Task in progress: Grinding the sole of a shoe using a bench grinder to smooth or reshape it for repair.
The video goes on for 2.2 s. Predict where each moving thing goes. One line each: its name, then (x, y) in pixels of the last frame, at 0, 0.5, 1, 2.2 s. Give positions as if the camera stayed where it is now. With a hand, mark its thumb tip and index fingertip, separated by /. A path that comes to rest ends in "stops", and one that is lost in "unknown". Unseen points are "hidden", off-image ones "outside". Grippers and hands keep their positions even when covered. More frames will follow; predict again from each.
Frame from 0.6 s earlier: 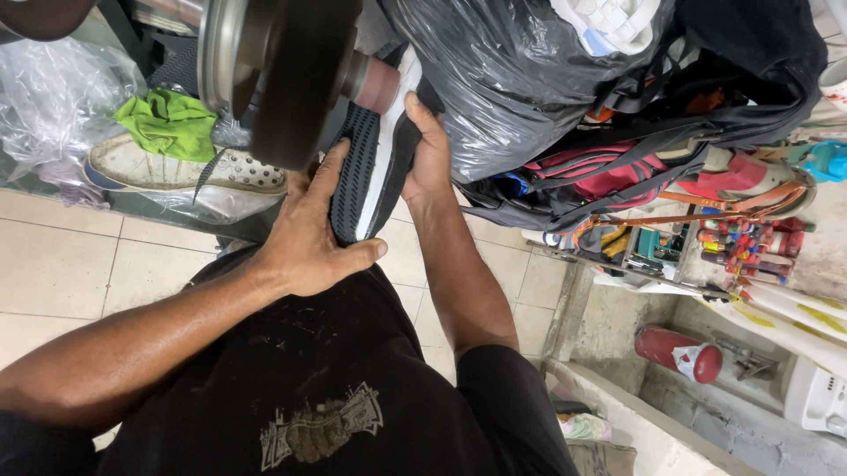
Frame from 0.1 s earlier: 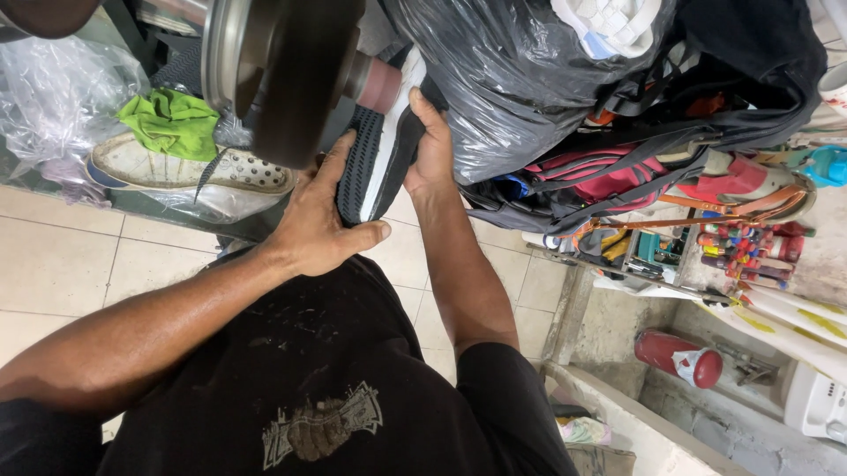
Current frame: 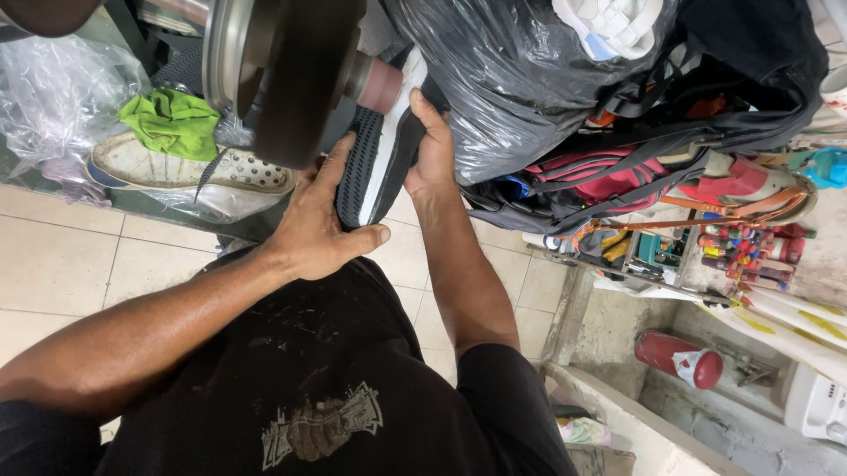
left hand: (381, 232)/(346, 130) (379, 229)/(343, 129) (377, 229)/(340, 128) (381, 210)/(343, 118)

